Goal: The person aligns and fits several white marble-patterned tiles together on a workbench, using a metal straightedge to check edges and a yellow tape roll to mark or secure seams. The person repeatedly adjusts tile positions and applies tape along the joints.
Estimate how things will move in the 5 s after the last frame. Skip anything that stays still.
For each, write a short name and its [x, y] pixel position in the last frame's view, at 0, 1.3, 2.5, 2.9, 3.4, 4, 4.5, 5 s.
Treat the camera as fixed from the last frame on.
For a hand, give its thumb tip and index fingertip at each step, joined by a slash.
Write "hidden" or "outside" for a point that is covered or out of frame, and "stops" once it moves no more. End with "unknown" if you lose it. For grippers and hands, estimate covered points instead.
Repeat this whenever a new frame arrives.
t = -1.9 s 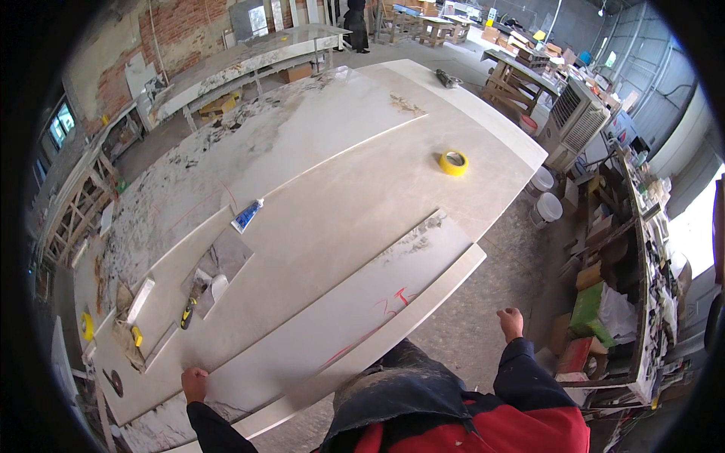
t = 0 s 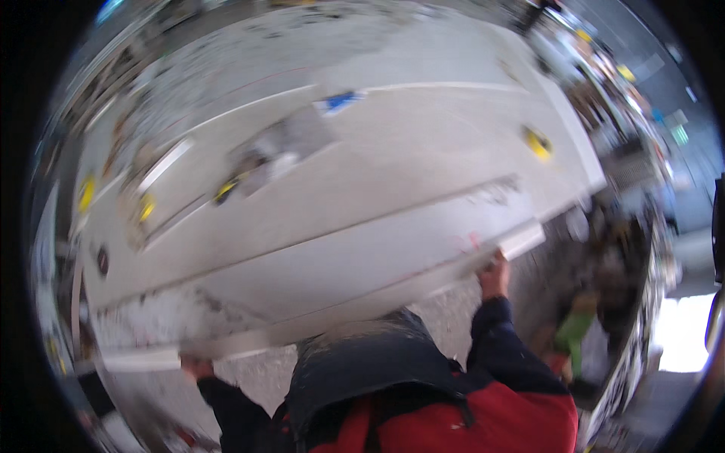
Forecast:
long white stone edge strip: [323, 319] [277, 340] stops
putty knife with yellow and black handle: [238, 179] [238, 179] [278, 153] [329, 213] [320, 194] [317, 210] [423, 249] [509, 282]
grey marble tile with white putty: [281, 149] [281, 149] [281, 149] [283, 155] [279, 170] [279, 174] [278, 164] [280, 171]
left hand: [200, 356]/[183, 348] [188, 366]/[189, 359] [174, 277]/[161, 258] [254, 204]/[248, 159] [271, 231]/[251, 190] [273, 232]/[251, 190] [266, 223]/[252, 181] [442, 266]/[460, 252]
right hand: [495, 250]/[486, 249] [514, 240]/[512, 241] [280, 168]/[283, 153] [331, 241]/[326, 216] [327, 206]/[319, 193] [323, 220]/[318, 217] [427, 271]/[425, 248] [518, 287]/[514, 279]

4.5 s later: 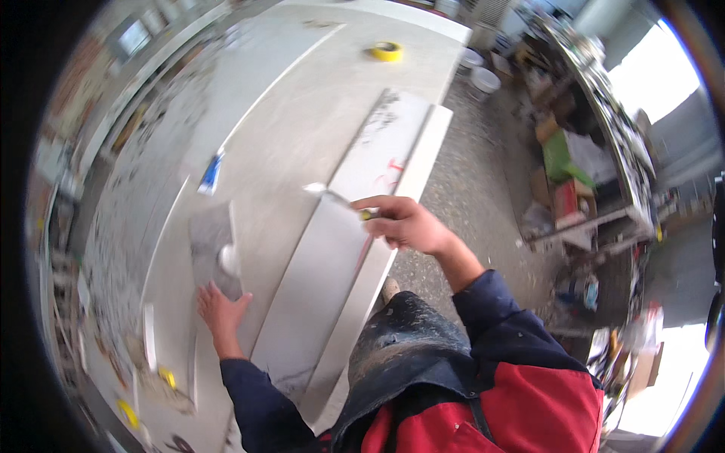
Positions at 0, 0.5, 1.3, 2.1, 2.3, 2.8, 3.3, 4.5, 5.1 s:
putty knife with yellow and black handle: [358, 211] [458, 174] [436, 178] [441, 208] [436, 204] [413, 227] [414, 238] [261, 254] [416, 249]
left hand: [247, 297]/[212, 278] [396, 206]/[400, 182] [392, 208]/[396, 190] [377, 245]/[384, 223] [368, 267]/[374, 245] [366, 269]/[372, 248] [313, 276]/[295, 247] [252, 296]/[223, 282] [342, 312]/[346, 294]
right hand: [371, 226]/[356, 210] [473, 168]/[465, 163] [450, 174]/[446, 170] [453, 204]/[447, 196] [443, 204]/[440, 196] [417, 231]/[422, 221] [413, 254]/[408, 237] [266, 278]/[259, 267] [424, 258]/[419, 248]

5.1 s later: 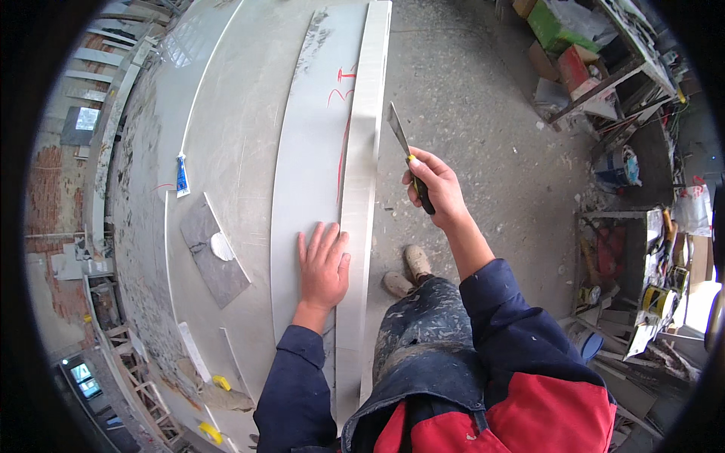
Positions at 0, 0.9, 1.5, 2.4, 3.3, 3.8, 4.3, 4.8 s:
putty knife with yellow and black handle: [410, 156] [404, 195] [404, 233] [402, 262] [241, 234] [237, 243] [403, 323] [382, 302]
left hand: [347, 256]/[345, 235] [341, 258]/[341, 238] [344, 307]/[343, 287] [343, 305]/[341, 283] [260, 273]/[248, 280] [253, 272]/[246, 283] [349, 322]/[350, 309] [345, 321]/[347, 309]
right hand: [413, 161]/[406, 152] [406, 210]/[406, 195] [407, 241]/[401, 224] [401, 276]/[407, 258] [254, 235]/[254, 232] [255, 250]/[248, 238] [405, 333]/[401, 315] [382, 318]/[382, 299]

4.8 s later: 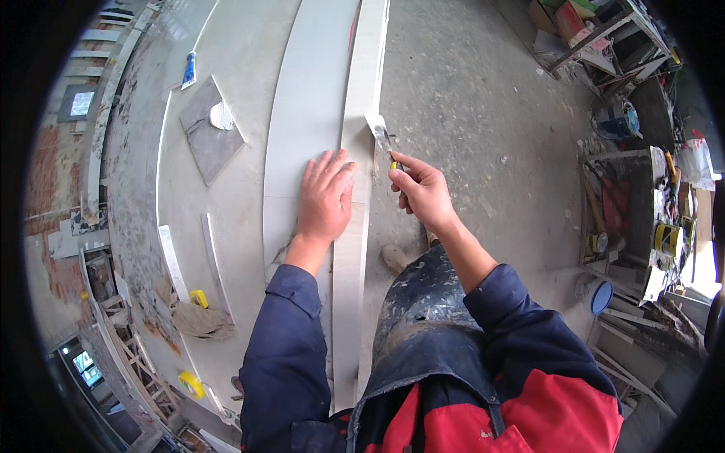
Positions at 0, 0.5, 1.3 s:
putty knife with yellow and black handle: [392, 159] [403, 199] [270, 120]
left hand: [349, 182]/[352, 166] [349, 182]/[353, 165] [232, 172]/[214, 179]
right hand: [392, 173]/[391, 159] [402, 214]/[405, 192] [267, 143]/[270, 141]

